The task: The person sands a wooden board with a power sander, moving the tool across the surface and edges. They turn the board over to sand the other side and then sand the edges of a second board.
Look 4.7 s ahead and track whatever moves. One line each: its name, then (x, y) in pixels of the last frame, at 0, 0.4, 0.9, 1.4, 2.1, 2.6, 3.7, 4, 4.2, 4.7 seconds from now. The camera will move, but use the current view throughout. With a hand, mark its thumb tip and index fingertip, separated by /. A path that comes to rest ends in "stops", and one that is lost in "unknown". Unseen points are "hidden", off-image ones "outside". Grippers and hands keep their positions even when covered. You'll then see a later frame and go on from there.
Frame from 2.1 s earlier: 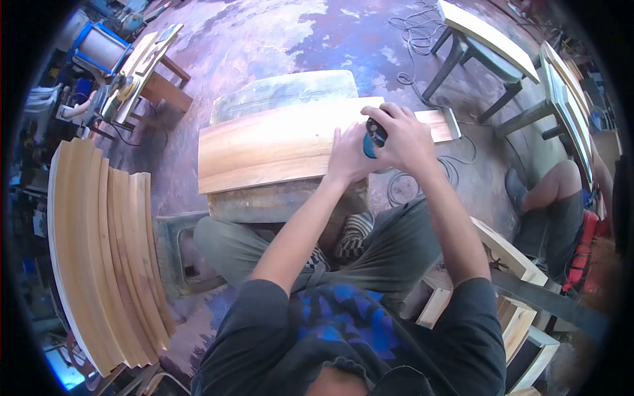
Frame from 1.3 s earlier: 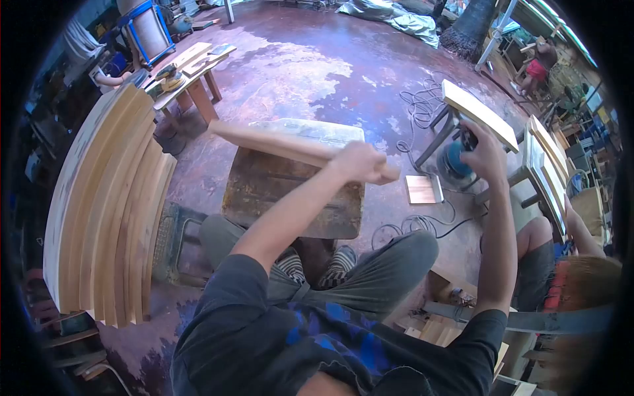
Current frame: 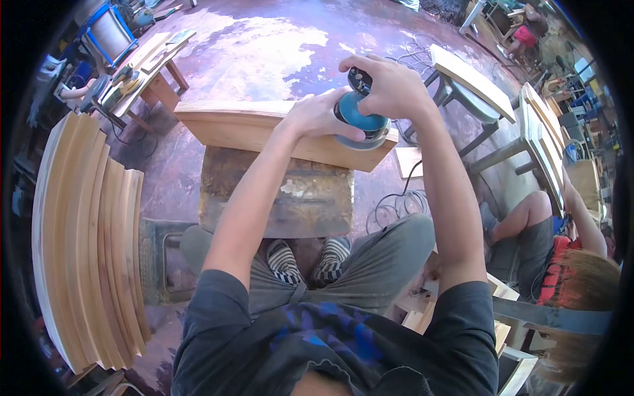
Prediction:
light wooden board: (280, 132) (287, 127) (292, 126) (283, 127) (278, 128) (271, 134) (284, 129) (293, 125) (301, 129) (287, 129)
teal orbital power sander: (361, 113) (374, 113) (385, 114) (383, 109) (355, 100) (311, 92) (329, 97) (369, 111) (383, 119) (352, 111)
left hand: (360, 138)/(348, 93) (371, 138)/(359, 93) (383, 139)/(371, 94) (383, 136)/(371, 91) (360, 125)/(343, 80) (318, 115)/(303, 77) (333, 121)/(316, 81) (370, 132)/(353, 87) (383, 142)/(367, 94) (355, 135)/(341, 92)
right hand: (367, 103)/(346, 65) (380, 103)/(360, 65) (394, 105)/(375, 68) (389, 100)/(369, 65) (361, 86)/(339, 55) (314, 77)/(289, 51) (332, 84)/(307, 56) (377, 98)/(353, 66) (393, 108)/(368, 74) (356, 95)/(335, 63)

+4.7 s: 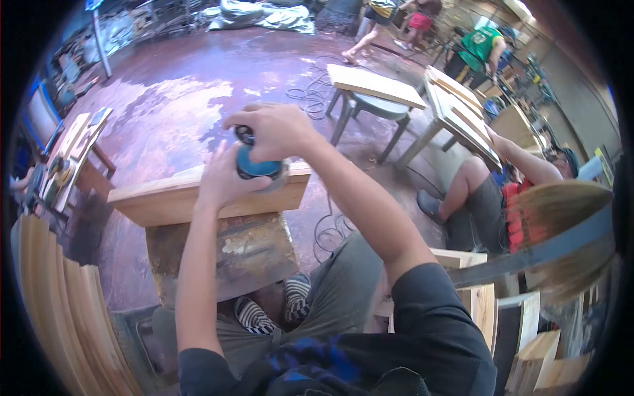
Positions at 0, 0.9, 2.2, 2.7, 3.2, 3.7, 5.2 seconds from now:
light wooden board: (208, 196) (220, 197) (206, 199) (203, 202) (200, 213) (202, 211) (189, 221)
teal orbital power sander: (259, 161) (257, 165) (261, 164) (309, 156) (290, 147) (247, 153) (197, 176)
left hand: (269, 182)/(247, 145) (264, 181)/(243, 143) (238, 185)/(218, 155) (233, 186)/(212, 176) (236, 195)/(210, 189) (192, 210)/(167, 203) (175, 218)/(150, 207)
right hand: (257, 148)/(232, 123) (253, 147)/(229, 127) (267, 153)/(236, 128) (322, 146)/(297, 120) (298, 134)/(272, 108) (252, 140)/(224, 115) (199, 160)/(170, 138)

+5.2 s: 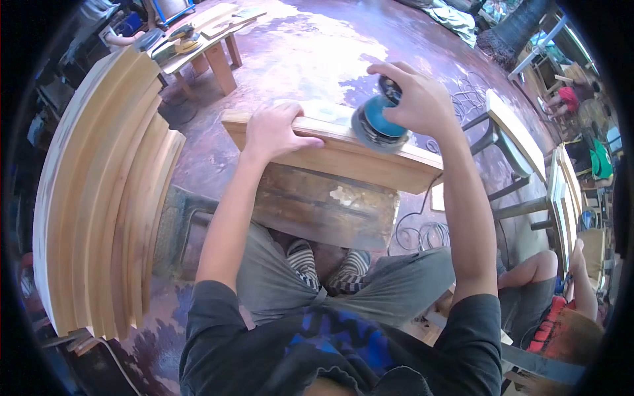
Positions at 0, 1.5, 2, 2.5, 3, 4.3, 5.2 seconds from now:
light wooden board: (332, 151) (338, 157) (327, 155) (317, 154) (327, 157) (309, 145) (311, 149)
teal orbital power sander: (382, 119) (391, 120) (337, 103) (267, 94) (316, 107) (224, 96) (208, 109)
left hand: (321, 140)/(295, 114) (396, 147)/(371, 106) (349, 126)/(320, 92) (283, 114)/(255, 88) (332, 132)/(302, 97) (232, 118)/(238, 122) (234, 119)/(243, 124)
right hand: (393, 106)/(374, 68) (398, 108)/(379, 72) (339, 86)/(316, 59) (261, 80)/(236, 57) (317, 93)/(293, 62) (223, 82)/(205, 59) (201, 90)/(183, 72)

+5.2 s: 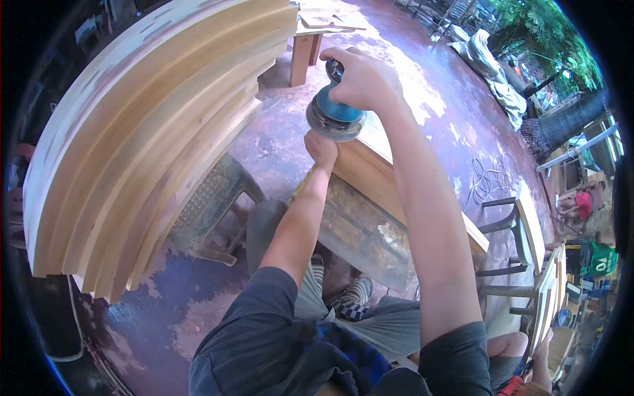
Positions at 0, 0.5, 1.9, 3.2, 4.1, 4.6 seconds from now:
light wooden board: (384, 182) (388, 181) (405, 199) (393, 184) (383, 183) (401, 193)
teal orbital power sander: (336, 106) (351, 112) (432, 169) (393, 122) (337, 96) (411, 156)
left hand: (326, 121)/(329, 129) (327, 119)/(324, 118) (351, 116)/(331, 110) (311, 108)/(329, 124) (320, 112)/(328, 118) (315, 109)/(321, 105)
right hand: (341, 84)/(326, 53) (354, 90)/(344, 59) (442, 156)/(438, 117) (407, 107)/(393, 74) (337, 70)/(326, 44) (421, 138)/(411, 101)

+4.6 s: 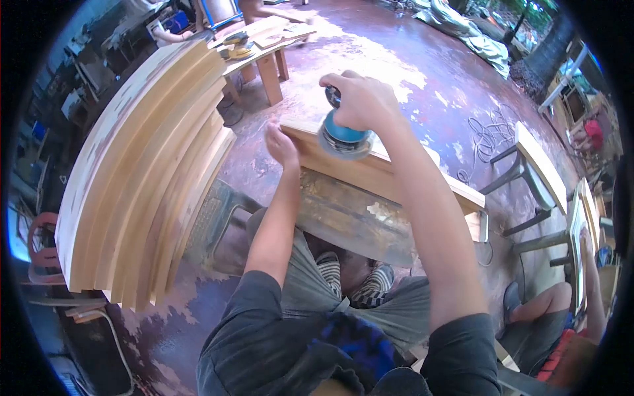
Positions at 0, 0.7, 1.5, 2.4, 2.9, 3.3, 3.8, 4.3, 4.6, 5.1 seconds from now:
teal orbital power sander: (345, 129) (499, 201) (396, 141) (438, 157) (429, 139) (401, 128) (326, 107) (309, 117) (402, 153) (506, 203)
left hand: (269, 120)/(276, 115) (438, 187)/(440, 172) (320, 135)/(321, 127) (276, 120)/(293, 119) (274, 123)/(292, 122) (274, 124)/(293, 124) (276, 125)/(294, 127) (288, 124)/(290, 128) (273, 127)/(289, 128) (291, 123)/(287, 124)
right hand: (346, 109)/(326, 82) (509, 196)/(505, 160) (404, 131)/(385, 98) (450, 151)/(436, 116) (441, 135)/(429, 103) (413, 121)/(399, 90) (330, 95)/(311, 70) (304, 97)/(286, 74) (407, 131)/(388, 101) (514, 196)/(513, 158)

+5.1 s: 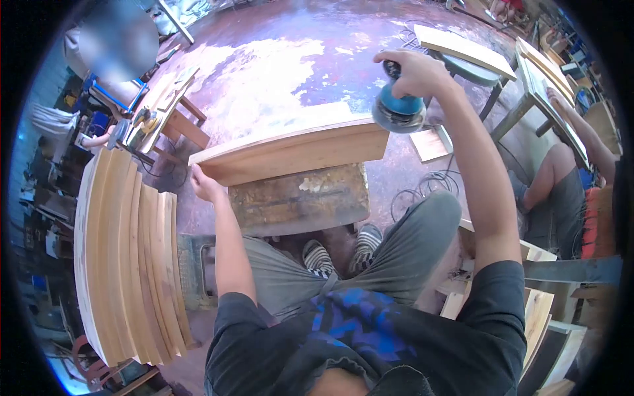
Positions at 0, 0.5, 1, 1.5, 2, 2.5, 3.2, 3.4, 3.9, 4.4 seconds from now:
light wooden board: (289, 151) (294, 147) (288, 164) (310, 177) (301, 175) (281, 168) (300, 176) (295, 177) (286, 181) (284, 181)
teal orbital power sander: (400, 102) (453, 140) (458, 118) (432, 150) (422, 166) (420, 173) (403, 195) (389, 193) (384, 191) (379, 185)
left hand: (193, 162)/(196, 163) (297, 148)/(283, 122) (275, 174)/(274, 161) (300, 206)/(299, 188) (263, 209)/(248, 212) (251, 198)/(255, 193) (336, 232)/(325, 192) (336, 220)/(339, 181) (291, 147)/(278, 130) (340, 156)/(332, 143)
right hand: (402, 89)/(378, 57) (459, 130)/(450, 96) (467, 115)/(476, 89) (442, 146)/(453, 132) (433, 158)/(443, 141) (430, 170)/(440, 153) (412, 189)/(418, 174) (399, 187)/(408, 170) (393, 186)/(401, 170) (386, 180)/(394, 166)

